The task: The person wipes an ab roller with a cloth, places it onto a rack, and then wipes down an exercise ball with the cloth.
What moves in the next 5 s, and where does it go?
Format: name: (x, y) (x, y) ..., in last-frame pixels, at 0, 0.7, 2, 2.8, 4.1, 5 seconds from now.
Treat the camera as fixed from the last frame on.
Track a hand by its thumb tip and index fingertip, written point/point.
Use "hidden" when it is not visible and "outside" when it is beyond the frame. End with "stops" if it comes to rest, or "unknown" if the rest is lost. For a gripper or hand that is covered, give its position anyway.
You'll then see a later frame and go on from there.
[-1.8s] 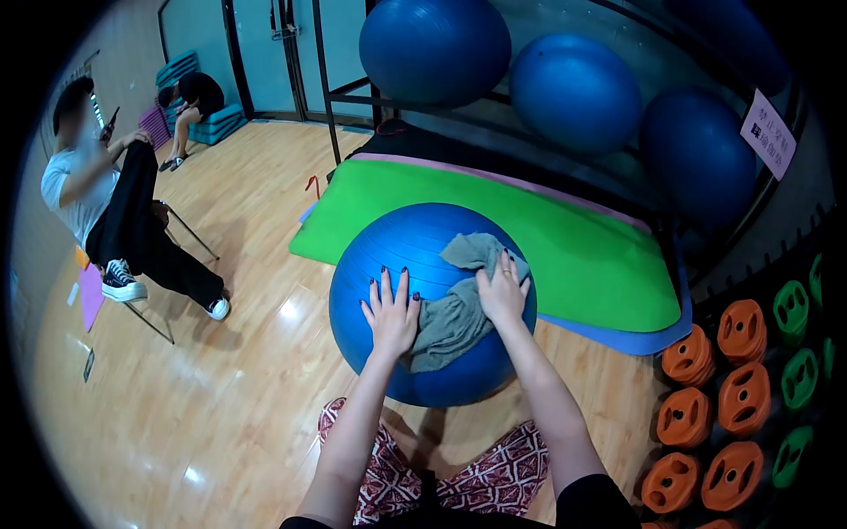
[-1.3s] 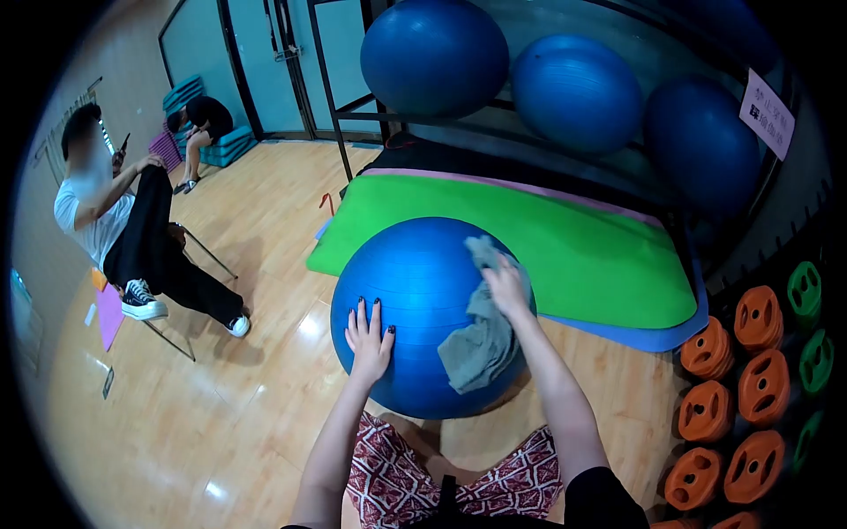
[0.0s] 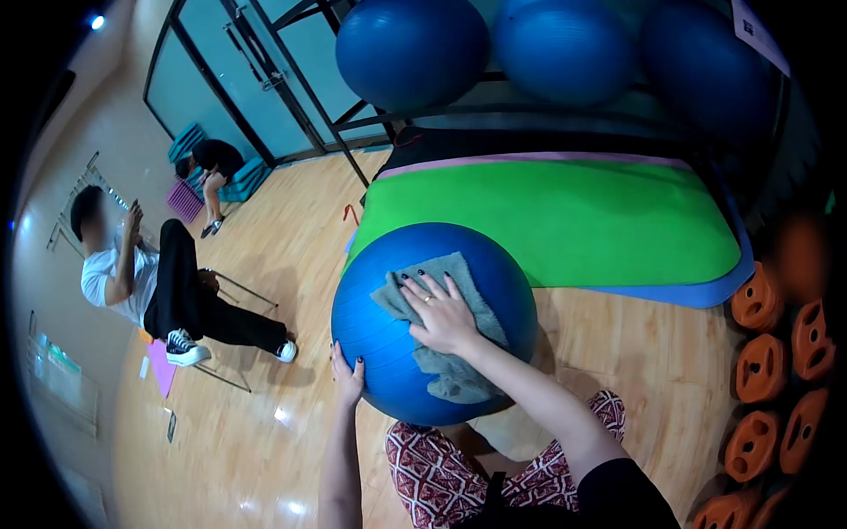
blue exercise ball: (434, 323) (432, 320) (445, 334) (495, 305) (592, 278) (612, 272)
grey-green cloth: (445, 324) (454, 314) (492, 339) (550, 307) (643, 288) (625, 297)
left hand: (359, 357)/(335, 340) (403, 326)/(385, 304) (428, 363)/(410, 331) (472, 349)/(440, 297) (583, 337)/(564, 292) (612, 356)/(611, 312)
right hand: (412, 324)/(407, 285) (422, 282)/(431, 253) (503, 295)/(512, 265) (527, 294)/(527, 259) (626, 265)/(626, 233) (617, 304)/(607, 276)

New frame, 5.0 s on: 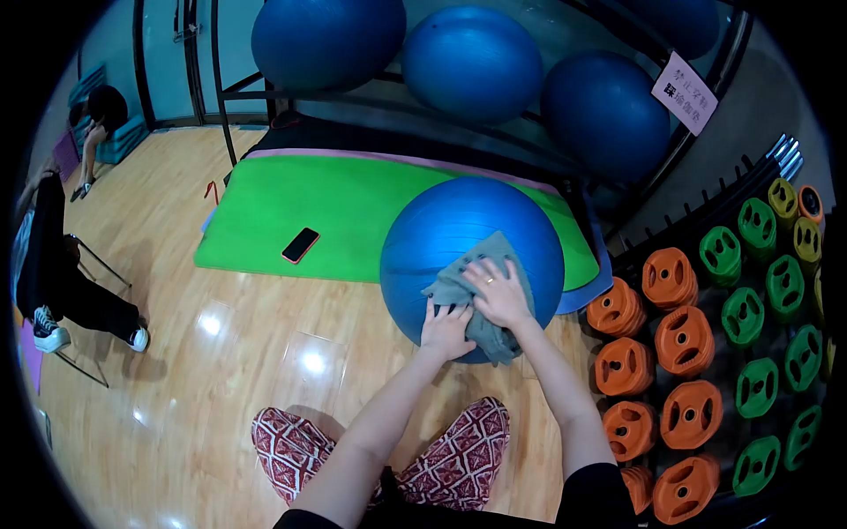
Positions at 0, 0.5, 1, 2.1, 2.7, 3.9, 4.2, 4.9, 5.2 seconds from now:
blue exercise ball: (472, 270) (466, 263) (457, 258) (431, 270) (440, 264) (432, 246) (445, 250) (463, 245) (456, 244)
grey-green cloth: (484, 294) (498, 300) (483, 296) (430, 318) (484, 284) (457, 254) (476, 261) (505, 271) (505, 268)
left hand: (471, 349)/(469, 307) (458, 333)/(455, 284) unknown
right hand: (477, 299)/(467, 273) (509, 285)/(521, 263) (491, 281)/(504, 257) (431, 329)/(414, 303) (479, 249)/(484, 225) (431, 247)/(436, 211) (454, 247)/(458, 217) (488, 254)/(503, 232) (493, 244)/(510, 227)

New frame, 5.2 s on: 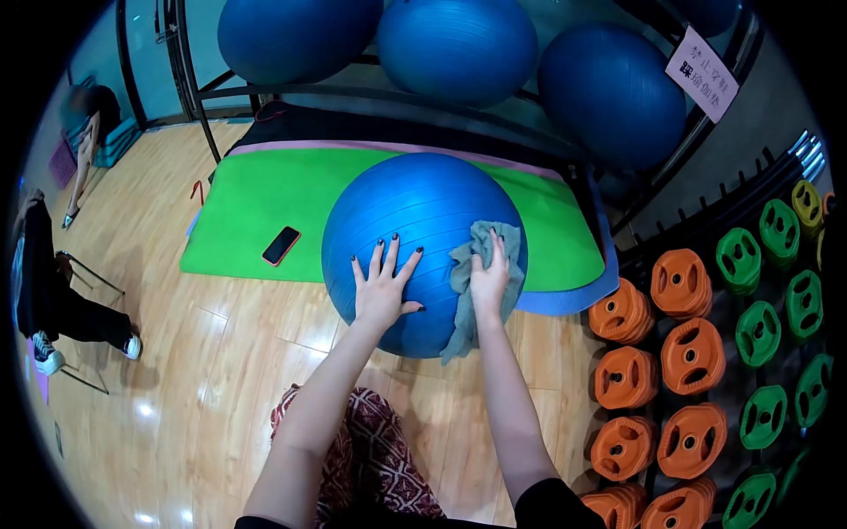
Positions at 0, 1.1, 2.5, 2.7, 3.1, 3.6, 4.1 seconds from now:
blue exercise ball: (423, 255) (418, 257) (383, 257) (375, 256) (367, 257) (352, 265) (376, 258)
grey-green cloth: (483, 282) (468, 285) (405, 282) (425, 282) (428, 273) (408, 269) (407, 242)
left hand: (417, 311)/(417, 251) (401, 315)/(390, 259) (340, 269)/(329, 243) (317, 271)/(305, 248) (315, 286)/(291, 261) (282, 299)/(268, 283) (328, 288)/(315, 263)
right hand: (469, 254)/(490, 232) (439, 273)/(463, 242) (357, 294)/(356, 261) (425, 251)/(441, 225) (417, 236)/(434, 211) (409, 206)/(424, 190) (352, 232)/(352, 203)

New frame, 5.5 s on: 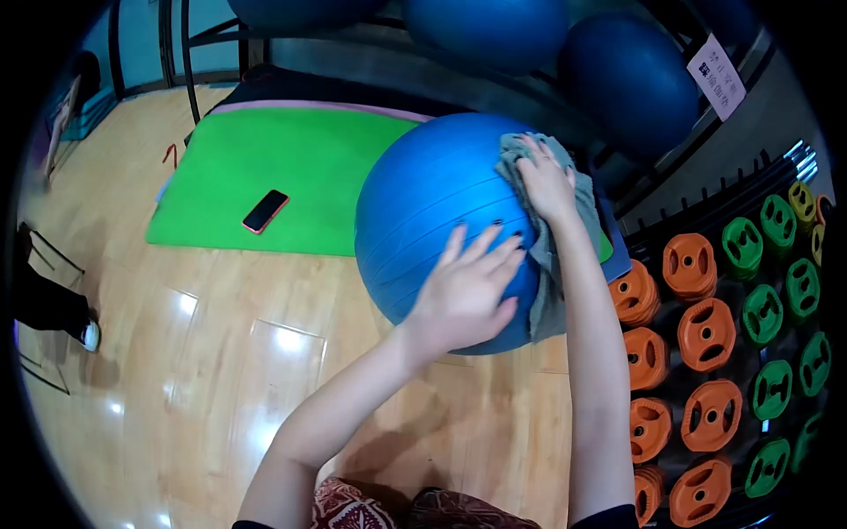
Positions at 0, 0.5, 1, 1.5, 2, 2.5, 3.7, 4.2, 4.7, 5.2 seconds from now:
blue exercise ball: (471, 233) (486, 243) (491, 242) (486, 230) (504, 223) (500, 223) (518, 225) (515, 222) (498, 224) (524, 234)
grey-green cloth: (553, 225) (586, 254) (599, 249) (544, 218) (550, 238) (536, 250) (568, 254) (550, 245) (509, 251) (526, 268)
left hand: (509, 300)/(517, 250) (433, 296)/(434, 250) (480, 317)/(465, 260) (475, 279)/(464, 225) (479, 234)/(490, 198) (467, 245)/(487, 203) (512, 264)/(533, 221) (487, 307)/(495, 261) (415, 298)/(402, 261) (363, 275)/(347, 235)
right hand: (520, 162)/(522, 140) (582, 183)/(583, 166) (583, 202)/(587, 177) (503, 234)/(495, 200) (507, 253)/(506, 220) (521, 240)/(518, 206) (588, 196)/(606, 183) (545, 197)/(548, 166) (492, 213)/(489, 184) (544, 214)/(558, 185)

